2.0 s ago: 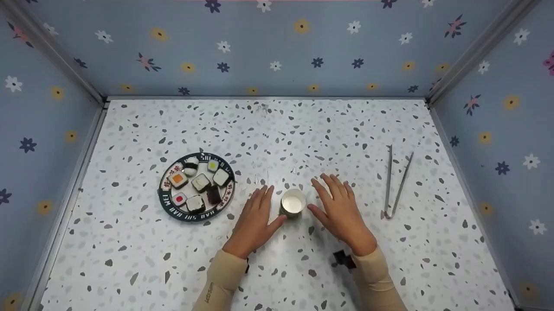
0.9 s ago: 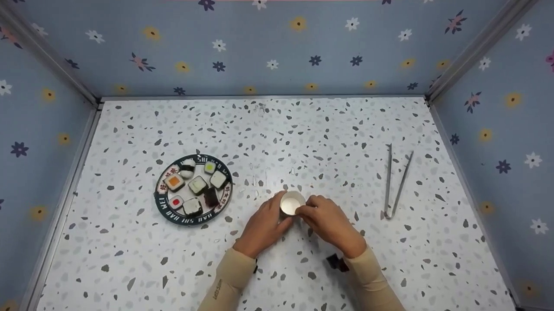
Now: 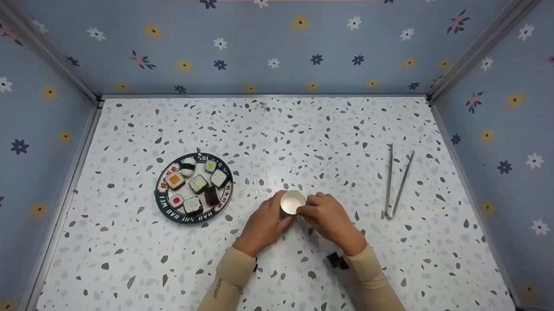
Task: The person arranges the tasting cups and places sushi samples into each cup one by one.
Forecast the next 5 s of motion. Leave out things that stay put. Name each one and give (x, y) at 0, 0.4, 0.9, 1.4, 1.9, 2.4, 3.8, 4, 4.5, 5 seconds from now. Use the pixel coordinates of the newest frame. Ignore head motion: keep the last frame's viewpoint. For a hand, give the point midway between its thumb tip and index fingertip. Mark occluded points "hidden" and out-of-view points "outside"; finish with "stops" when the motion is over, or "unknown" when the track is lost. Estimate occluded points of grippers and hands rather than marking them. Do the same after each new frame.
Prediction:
white patterned paper cup: (293, 203) (293, 201) (297, 176) (279, 137) (273, 140) stops
right hand: (291, 210) (292, 209) (298, 181) (278, 142) (271, 142) (279, 145) (290, 211) stops

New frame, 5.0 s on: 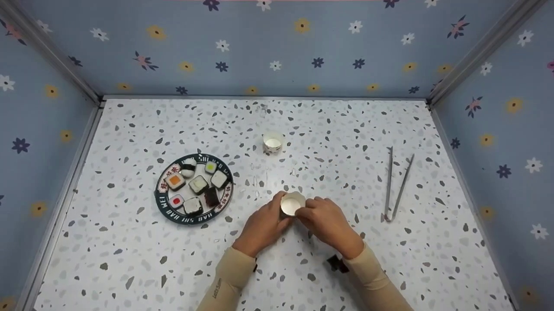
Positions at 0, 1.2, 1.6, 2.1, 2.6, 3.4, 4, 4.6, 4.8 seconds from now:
green paper cup: (293, 204) (299, 145) (294, 142) stops
right hand: (291, 213) (297, 150) (292, 148) (293, 144) (299, 167) (292, 210) (289, 214) (291, 213) (294, 209)

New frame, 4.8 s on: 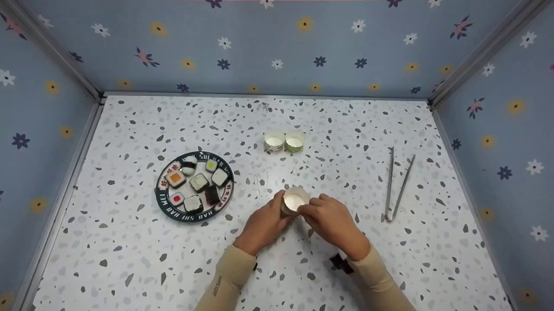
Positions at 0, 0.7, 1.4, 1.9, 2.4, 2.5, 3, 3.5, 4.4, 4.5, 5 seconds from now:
tan patterned paper cup: (296, 200) (317, 150) (315, 143) stops
white and pink paper cup: hidden (292, 204) (292, 204) (292, 204) (292, 204) (292, 204) (293, 205) (292, 205) (295, 199) (297, 197) (326, 155)
right hand: (295, 208) (313, 156) (309, 148) (312, 145) (303, 180) (299, 189) (290, 213) (290, 212) (293, 207) (295, 205) (320, 163)

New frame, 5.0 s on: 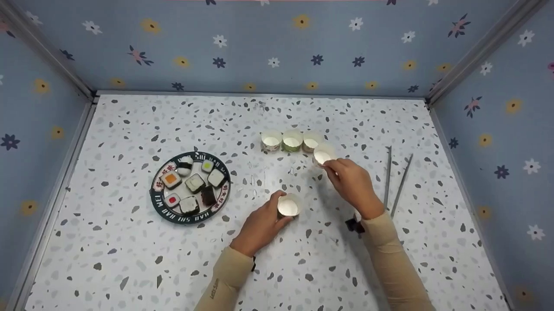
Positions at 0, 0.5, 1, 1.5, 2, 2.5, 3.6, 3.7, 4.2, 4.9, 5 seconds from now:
white and pink paper cup: (324, 155) (336, 141) (332, 142) stops
pale green paper cup: (289, 206) (289, 206) (289, 206) (289, 206) (289, 206) (289, 206) (290, 205) (289, 205) (295, 185) (275, 160) (274, 160)
right hand: (318, 163) (327, 146) (324, 147) (328, 148) (310, 180) (288, 212) (287, 213) (287, 213) (292, 195) (272, 166) (271, 166)

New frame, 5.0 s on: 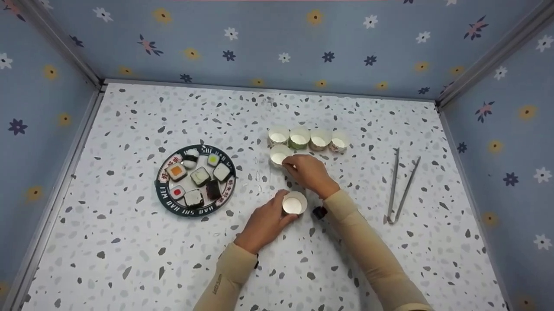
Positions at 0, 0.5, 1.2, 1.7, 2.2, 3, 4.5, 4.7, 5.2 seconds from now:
red-patterned paper cup: (294, 203) (294, 203) (294, 203) (294, 203) (294, 203) (298, 194) (300, 157) stops
right hand: (277, 162) (277, 158) (292, 189) (293, 212) (292, 213) (297, 202) (296, 161) (298, 161) (298, 183)

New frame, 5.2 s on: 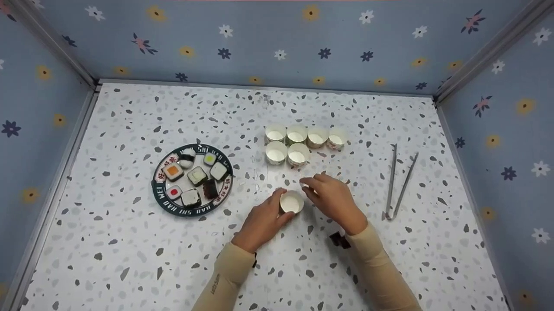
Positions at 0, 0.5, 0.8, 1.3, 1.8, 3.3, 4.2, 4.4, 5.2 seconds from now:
green paper cup: (292, 202) (291, 202) (291, 202) (291, 202) (292, 202) (321, 163) (319, 157) stops
right hand: (296, 181) (291, 210) (289, 211) (289, 211) (290, 210) (317, 169) (316, 161) (313, 167) (292, 208)

